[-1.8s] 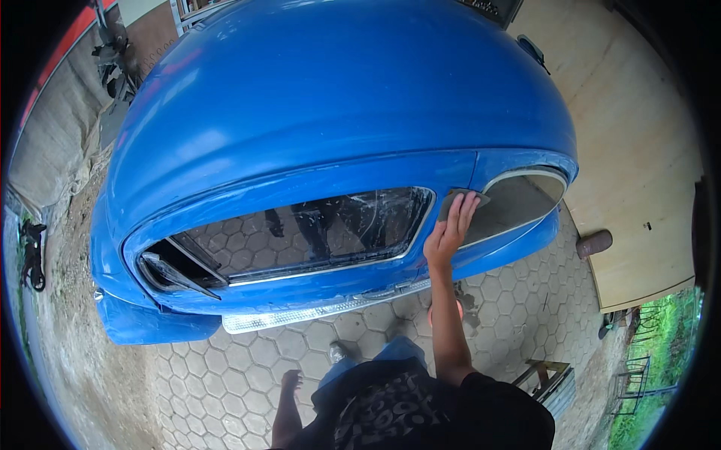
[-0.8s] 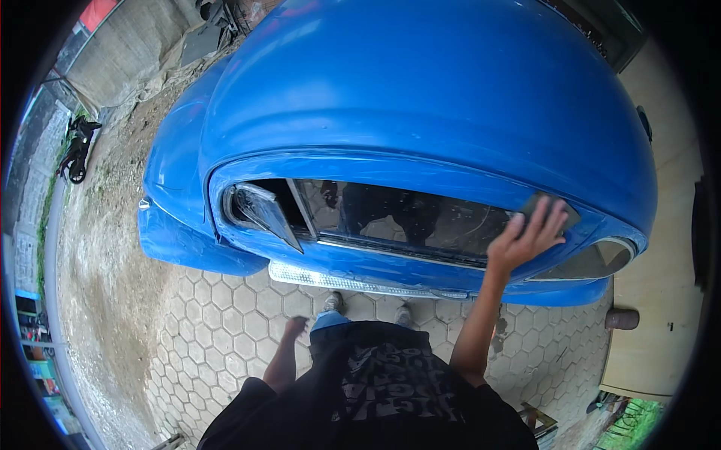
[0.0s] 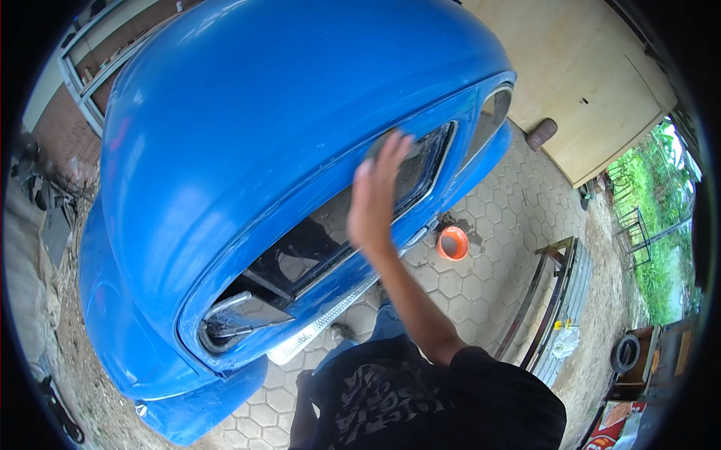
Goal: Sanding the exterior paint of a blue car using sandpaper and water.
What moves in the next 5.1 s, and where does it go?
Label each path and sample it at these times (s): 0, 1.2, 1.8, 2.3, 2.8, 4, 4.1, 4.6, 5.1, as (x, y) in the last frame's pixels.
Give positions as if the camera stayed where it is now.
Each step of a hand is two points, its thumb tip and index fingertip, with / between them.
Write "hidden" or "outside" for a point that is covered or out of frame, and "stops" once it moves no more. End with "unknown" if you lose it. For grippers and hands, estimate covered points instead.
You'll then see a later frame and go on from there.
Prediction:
gray folded sandpaper sheet: (385, 147) (447, 147) (443, 145) (427, 198) (415, 208) (351, 258) (370, 242) (355, 253) (333, 269)
left hand: (313, 375)/(314, 373) (348, 313)/(351, 316) (378, 342)/(379, 344) (381, 333)/(383, 336) (390, 265)/(389, 261) (402, 345)/(402, 344) (394, 350)/(394, 347) (406, 359)/(407, 358) (385, 368)/(388, 370)
right hand: (379, 157)/(406, 133) (435, 156)/(440, 133) (429, 160)/(431, 145) (432, 211)/(422, 210) (422, 219)/(419, 220) (370, 271)/(348, 268) (391, 255)/(369, 252) (370, 265)/(344, 266) (349, 278)/(322, 280)

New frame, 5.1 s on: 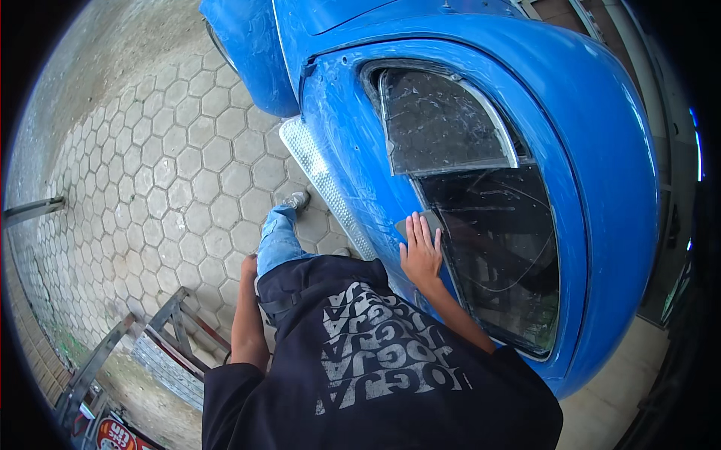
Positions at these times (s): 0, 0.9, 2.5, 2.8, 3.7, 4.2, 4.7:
gray folded sandpaper sheet: (418, 225) hidden (429, 271) (426, 282) (459, 325) (506, 349) (499, 357)
left hand: (263, 255)/(258, 257) (245, 218)/(241, 221) (255, 177)/(257, 174) (288, 167)/(284, 174) (319, 212)/(313, 216) (299, 233)/(295, 239) (457, 329)/(461, 318)

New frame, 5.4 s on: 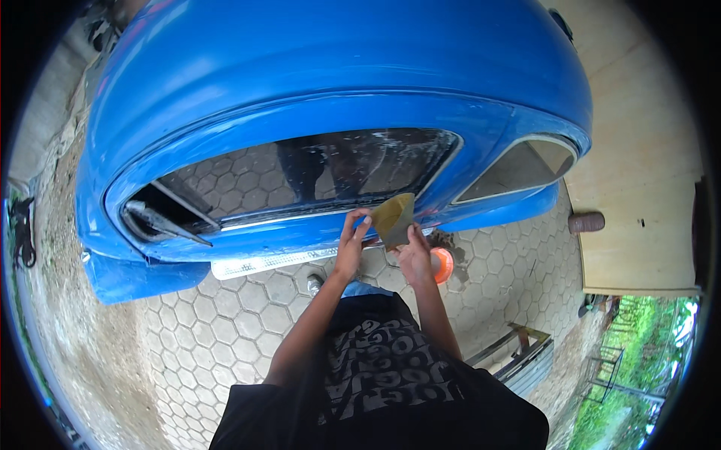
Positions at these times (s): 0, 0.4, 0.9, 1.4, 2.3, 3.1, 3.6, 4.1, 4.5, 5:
gray folded sandpaper sheet: (393, 219) (327, 221) (282, 237) (283, 230) (327, 237) (492, 141) (420, 126) (284, 118) (207, 135) (163, 171)
left hand: (369, 222)/(374, 216) (303, 233)/(317, 231) (266, 241)/(281, 235) (271, 239)/(288, 234) (302, 228)/(314, 227) (286, 294)/(288, 294) (282, 329)/(286, 331) (267, 330)/(270, 328) (284, 358)/(290, 358) (158, 281)/(165, 277)
right hand: (413, 226)/(404, 222) (339, 234)/(350, 215) (299, 255)/(288, 242) (293, 252)/(282, 240) (335, 229)/(346, 203) (460, 146)/(478, 126) (416, 137)/(428, 107) (270, 136)/(266, 102) (206, 154)/(197, 123) (162, 189)/(161, 156)

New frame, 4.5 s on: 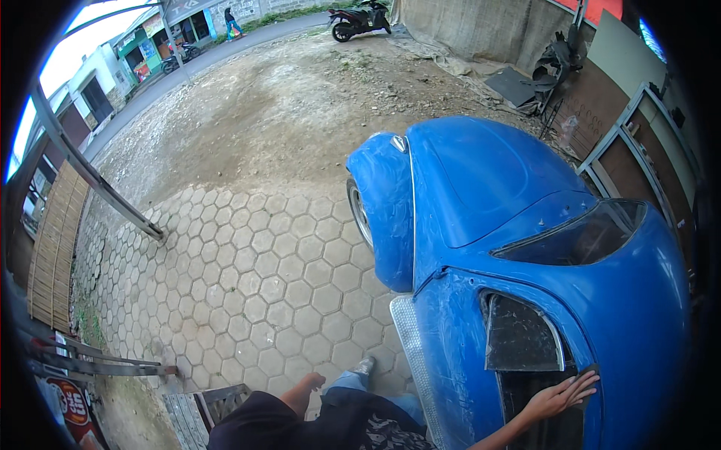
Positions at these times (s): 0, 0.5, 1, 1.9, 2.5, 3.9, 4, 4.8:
gray folded sandpaper sheet: (587, 380) (576, 359) (551, 352) (593, 404) hidden hidden hidden outside
left hand: (326, 380)/(323, 383) (426, 280)/(428, 285) (545, 278)/(555, 263) (541, 283)/(556, 285) (562, 297)/(572, 298) (582, 353)/(583, 345) (584, 358)/(585, 349) (594, 428)/(599, 412)
right hand: (575, 380)/(594, 370) (563, 356)/(585, 355) (541, 334)/(560, 344) (605, 376)/(587, 408) (608, 425)/outside unknown

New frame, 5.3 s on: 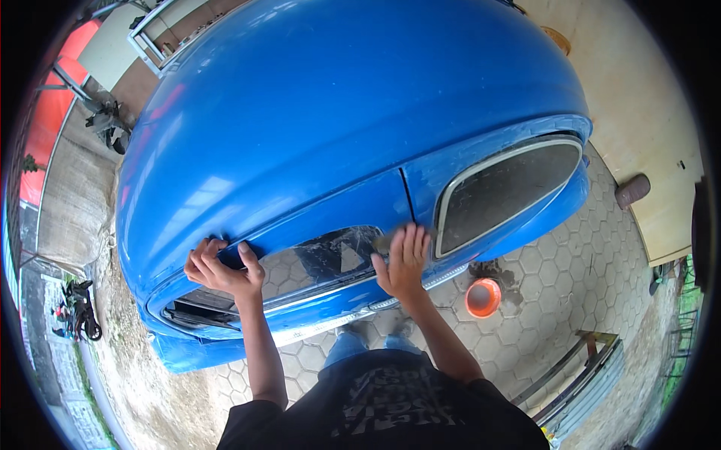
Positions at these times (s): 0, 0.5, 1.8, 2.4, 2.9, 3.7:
gray folded sandpaper sheet: (401, 241) (404, 224) (474, 363) (485, 298) (467, 300) (539, 329)
left hand: (241, 241)/(221, 244) (242, 240)/(224, 244) (393, 317)/(395, 317) (467, 297)/(462, 299) (466, 294)/(459, 296) (446, 292)/(441, 291)
right hand: (375, 253)/(391, 223) (380, 236)/(397, 218) (480, 362)/(476, 364) (482, 307)/(484, 302) (465, 307)/(465, 304) (527, 321)/(522, 320)

